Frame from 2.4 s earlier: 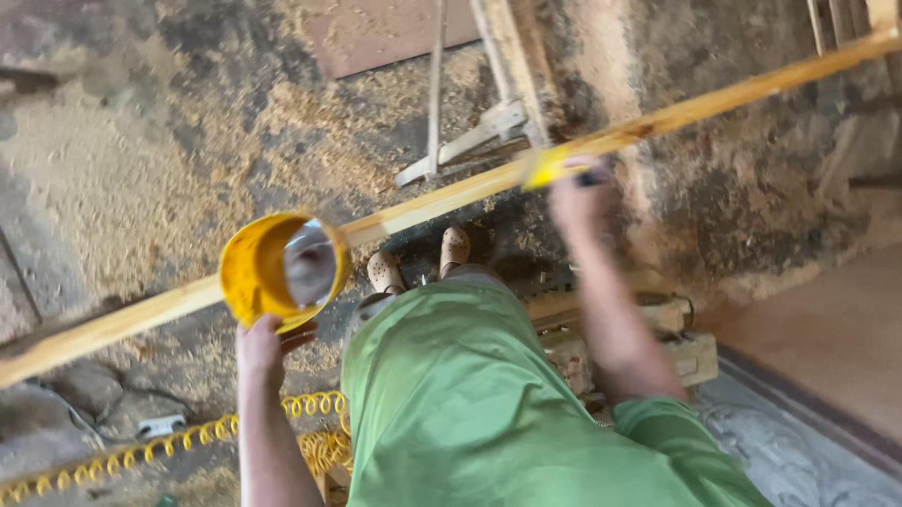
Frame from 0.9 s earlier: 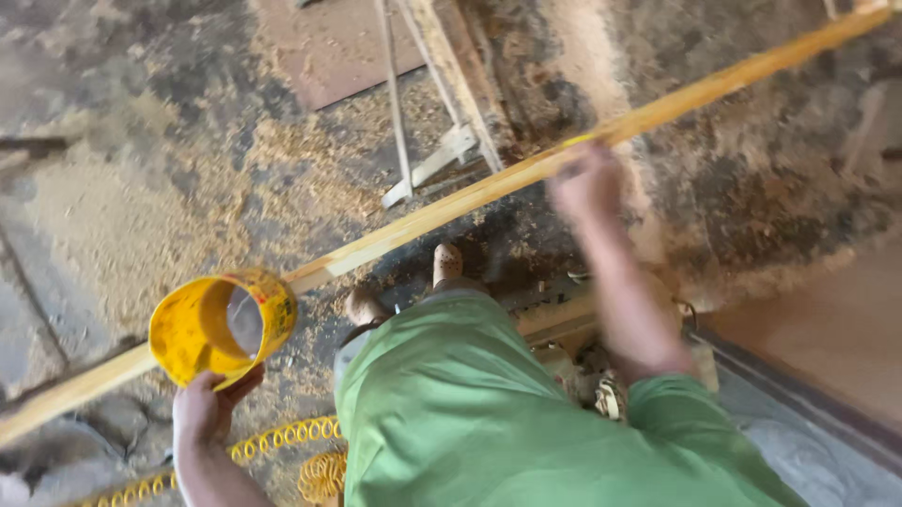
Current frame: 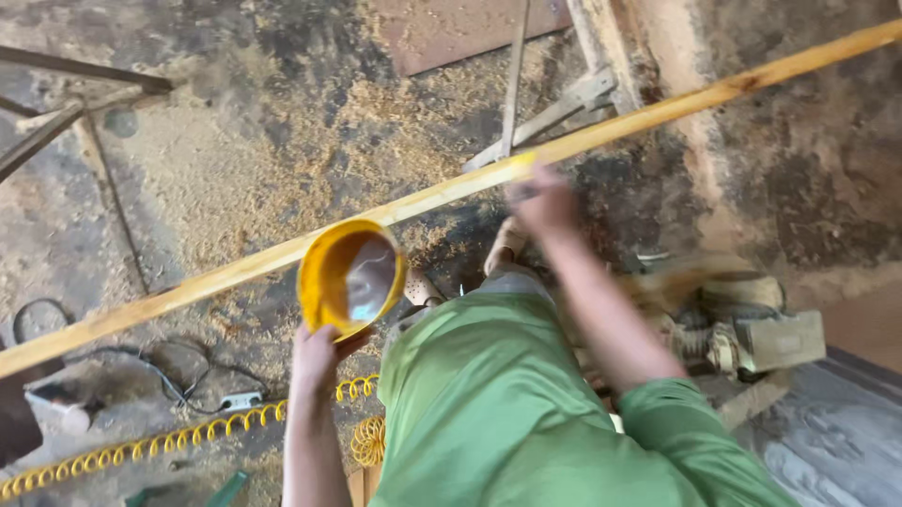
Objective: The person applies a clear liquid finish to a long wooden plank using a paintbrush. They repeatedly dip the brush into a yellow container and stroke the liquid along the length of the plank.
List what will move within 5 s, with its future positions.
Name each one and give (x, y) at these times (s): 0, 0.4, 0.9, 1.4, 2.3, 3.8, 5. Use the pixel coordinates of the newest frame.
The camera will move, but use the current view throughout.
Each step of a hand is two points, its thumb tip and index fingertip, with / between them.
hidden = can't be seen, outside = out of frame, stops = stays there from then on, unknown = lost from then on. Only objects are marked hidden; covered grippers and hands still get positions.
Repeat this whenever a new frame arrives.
yellow plastic container: (351, 279) (358, 273) (441, 186) (496, 156) (431, 209) (483, 232) (488, 232)
yellow-handled paintbrush: (521, 168) (581, 157) (850, 52) (712, 99) (581, 184) (565, 250) (582, 230)
left hand: (338, 329)/(345, 307) (344, 319)/(355, 297) (430, 230)/(437, 210) (485, 199)/(487, 175) (405, 244)/(416, 232) (445, 263)/(455, 234) (453, 258)/(459, 243)
right hand: (519, 179)/(521, 182) (596, 154)/(594, 154) (836, 63)/(852, 59) (702, 125)/(710, 115) (572, 192)/(582, 181) (618, 263)/(591, 252) (604, 258)/(600, 253)

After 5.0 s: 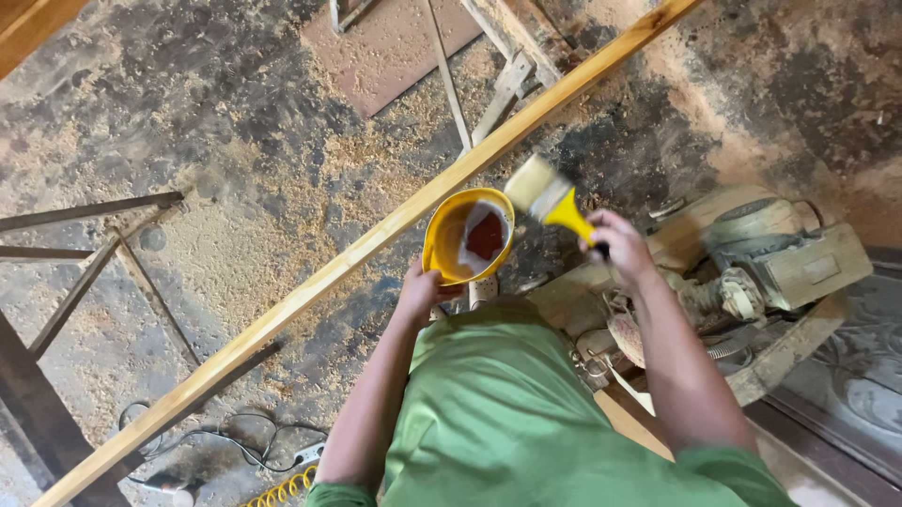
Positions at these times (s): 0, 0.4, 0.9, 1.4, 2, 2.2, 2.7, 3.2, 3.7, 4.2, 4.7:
yellow plastic container: (468, 237) (428, 260) (376, 288) (369, 295) (350, 329) (339, 345) (325, 363) (330, 355) (330, 347) (323, 368) (304, 405)
yellow-handled paintbrush: (560, 208) (548, 162) (578, 133) (520, 178) (525, 180) (404, 259) (468, 199) (467, 214) (409, 275) (524, 169) (371, 234)
left hand: (440, 271)/(444, 254) (408, 302)/(413, 283) (368, 333)/(379, 316) (358, 340)/(367, 322) (340, 377)/(348, 358) (331, 391)/(342, 374) (317, 409)/(327, 389) (320, 402)/(329, 383) (328, 393)/(333, 371) (322, 418)/(326, 395) (307, 455)/(306, 431)
right hand: (589, 230)/(585, 226) (543, 192)/(549, 180) (567, 163)/(571, 146) (517, 207)/(520, 193) (514, 212)/(516, 204) (421, 278)/(419, 263) (463, 232)/(463, 221) (478, 229)/(476, 222) (436, 269)/(431, 255) (528, 190)/(525, 184) (384, 234)/(386, 230)

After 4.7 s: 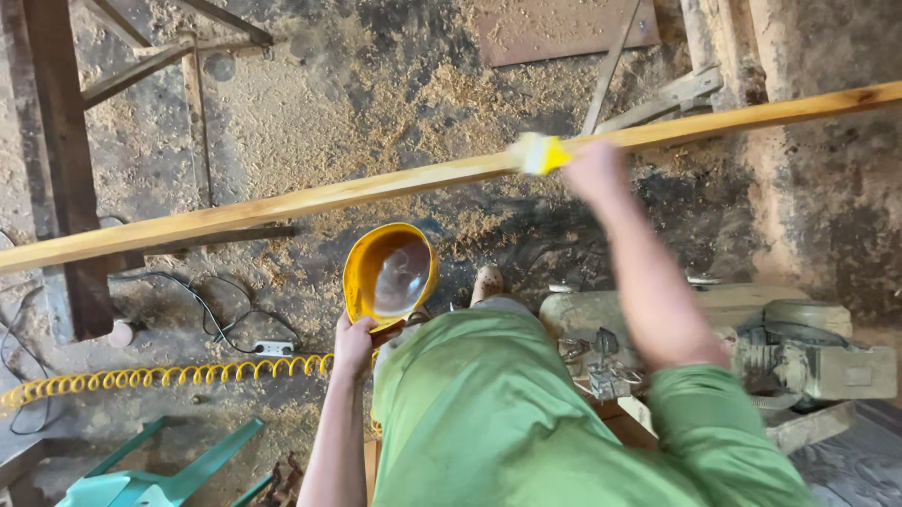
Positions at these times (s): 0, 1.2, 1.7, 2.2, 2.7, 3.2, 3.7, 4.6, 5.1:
yellow plastic container: (390, 276) (418, 278) (428, 289) (410, 291) (403, 292) (403, 274) (343, 296) (292, 309) (286, 312)
yellow-handled paintbrush: (552, 155) (504, 220) (512, 259) (427, 280) (442, 280) (480, 200) (384, 197) (272, 214) (482, 199)
left hand: (373, 321)/(378, 300) (383, 332)/(370, 287) (387, 339)/(378, 294) (370, 332)/(357, 293) (369, 327)/(367, 290) (383, 315)/(390, 296) (330, 341)/(332, 321) (274, 351)/(279, 326) (267, 353)/(264, 322)
right hand: (567, 162)/(567, 160) (489, 255)/(497, 251) (502, 295)/(507, 286) (434, 282)/(439, 274) (462, 279)/(463, 278) (504, 194)/(503, 199) (382, 203)/(383, 203) (286, 206)/(288, 212) (500, 193)/(496, 203)

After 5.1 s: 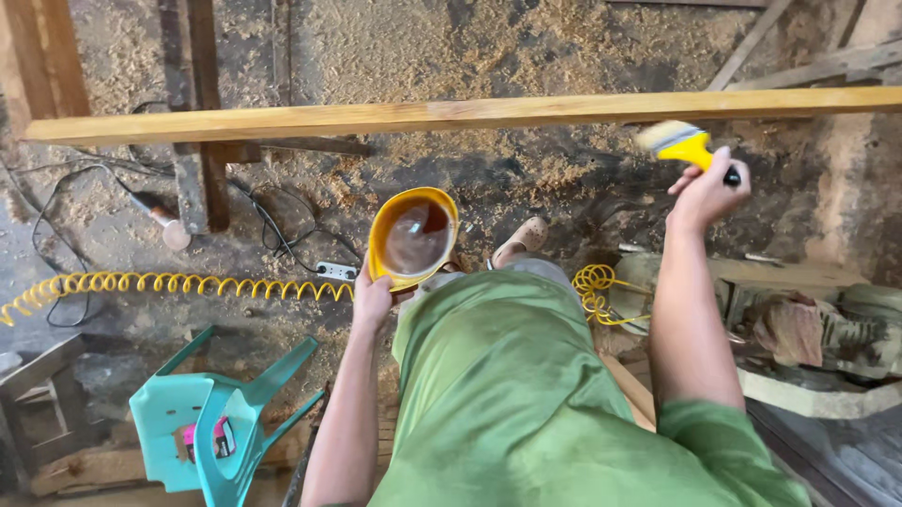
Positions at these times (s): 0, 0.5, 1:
yellow plastic container: (413, 238) (428, 231) (450, 241)
yellow-handled paintbrush: (688, 148) (464, 216) (501, 240)
left hand: (392, 280)/(384, 246) (395, 263)/(387, 225) (415, 257)/(400, 218)
right hand: (717, 144)/(705, 154) (475, 225)/(480, 213) (519, 249)/(529, 237)

